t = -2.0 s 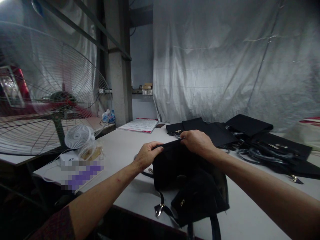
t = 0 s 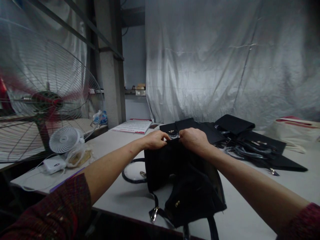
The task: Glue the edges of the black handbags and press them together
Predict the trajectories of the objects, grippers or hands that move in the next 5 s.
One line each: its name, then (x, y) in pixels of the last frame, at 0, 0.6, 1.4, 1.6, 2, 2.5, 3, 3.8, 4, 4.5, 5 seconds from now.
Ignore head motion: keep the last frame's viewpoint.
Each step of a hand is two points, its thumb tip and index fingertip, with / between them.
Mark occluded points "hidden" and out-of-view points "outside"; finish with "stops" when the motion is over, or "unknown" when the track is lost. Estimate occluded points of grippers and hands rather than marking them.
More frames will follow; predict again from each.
black handbag with handles: (182, 181) (183, 181) (182, 182) (183, 183) (183, 183) (185, 184) (183, 185) (175, 172) (177, 170) (175, 169) (172, 172)
left hand: (164, 145)/(170, 145) (173, 144)/(176, 143) (171, 146)/(176, 145) (171, 146)/(175, 145) (170, 146)/(177, 144) (170, 146)/(177, 145) (177, 142)/(174, 142) (160, 150)/(162, 132) (165, 148)/(168, 139) (172, 143)/(171, 143) (170, 140)/(168, 139)
right hand: (182, 139)/(181, 140) (186, 140)/(183, 138) (187, 140)/(182, 138) (185, 144)/(181, 141) (188, 140)/(185, 138) (188, 142)/(186, 137) (187, 141)/(188, 138) (205, 142)/(201, 142) (207, 142)/(200, 145) (212, 145)/(201, 150) (199, 153)/(198, 151)

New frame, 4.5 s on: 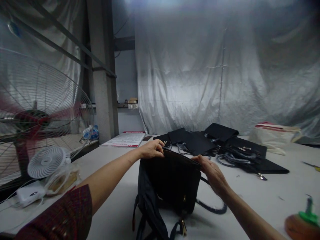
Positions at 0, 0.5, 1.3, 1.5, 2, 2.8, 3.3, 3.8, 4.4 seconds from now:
black handbag with handles: (167, 185) (165, 189) (161, 191) (160, 191) (160, 192) (162, 193) stops
left hand: (163, 157)/(162, 157) (161, 154)/(159, 153) (160, 153)/(157, 152) (159, 153)/(157, 153) (161, 153)/(157, 153) (163, 155)/(159, 154) (162, 154)/(159, 153) (156, 158)/(156, 152) (155, 152)/(154, 153)
right hand: (199, 156)/(191, 162) (189, 166)/(188, 163) (186, 160)/(185, 162) (182, 158)/(181, 158) (181, 157)/(181, 160) (174, 156)/(173, 157) (170, 154)/(168, 155) stops

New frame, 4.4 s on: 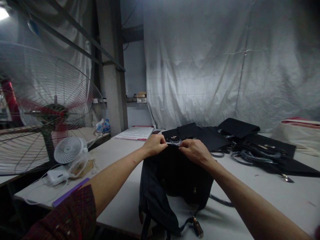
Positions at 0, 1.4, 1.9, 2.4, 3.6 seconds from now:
black handbag with handles: (174, 184) (182, 181) (182, 181) (181, 185) (181, 181)
left hand: (166, 145)/(165, 147) (169, 151)/(169, 149) (169, 150)/(168, 151) (169, 151)/(168, 151) (172, 149)/(175, 148)
right hand: (181, 147)/(180, 151) (187, 147)/(185, 148) (186, 147)/(184, 148) (174, 147)/(173, 146) (187, 148)/(183, 145)

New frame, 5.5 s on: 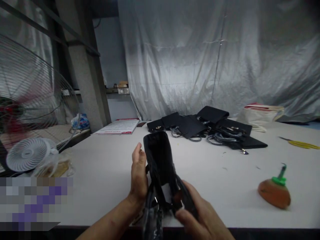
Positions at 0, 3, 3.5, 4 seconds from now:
black handbag with handles: (164, 177) hidden hidden (164, 161)

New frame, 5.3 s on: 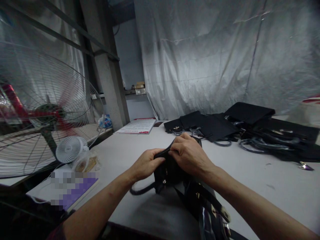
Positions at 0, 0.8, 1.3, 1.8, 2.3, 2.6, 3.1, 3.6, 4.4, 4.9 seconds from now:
black handbag with handles: (185, 181) (185, 180) (183, 175) (183, 174) (183, 174) (183, 173) (186, 169) stops
left hand: (166, 161)/(172, 154) (168, 154)/(169, 158) (164, 154)/(166, 160) (163, 153)/(166, 158) (161, 152)/(164, 156) (161, 150)/(166, 150) (174, 146)/(175, 147) (175, 146)/(176, 148) (172, 143)/(173, 145) (183, 141)/(184, 140)
right hand: (171, 151)/(173, 156) (169, 148)/(173, 155) (182, 148)/(184, 153) (179, 145)/(180, 149) (179, 145)/(180, 148) (178, 143)/(179, 148) (191, 145)/(190, 147) (191, 140)/(191, 143) (189, 139)/(189, 142) (189, 138)/(188, 141)

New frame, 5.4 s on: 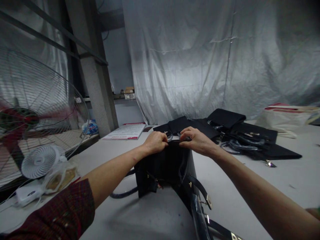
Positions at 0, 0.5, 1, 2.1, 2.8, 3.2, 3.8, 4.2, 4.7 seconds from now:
black handbag with handles: (169, 175) (169, 174) (168, 174) (168, 176) (172, 181) (176, 180) stops
left hand: (167, 145)/(168, 144) (167, 145)/(168, 145) (168, 146)/(173, 144) (165, 142)/(163, 145) (156, 149)/(163, 136) (172, 151)/(178, 147) (176, 148)/(175, 149) (177, 146)/(176, 146) (177, 146)/(176, 146)
right hand: (182, 144)/(181, 143) (179, 147)/(176, 145) (179, 142)/(179, 144) (177, 141)/(177, 134) (186, 172)/(184, 151) (195, 162)/(191, 151) (198, 157)/(196, 157) (201, 152)/(199, 151) (192, 149)/(190, 150)

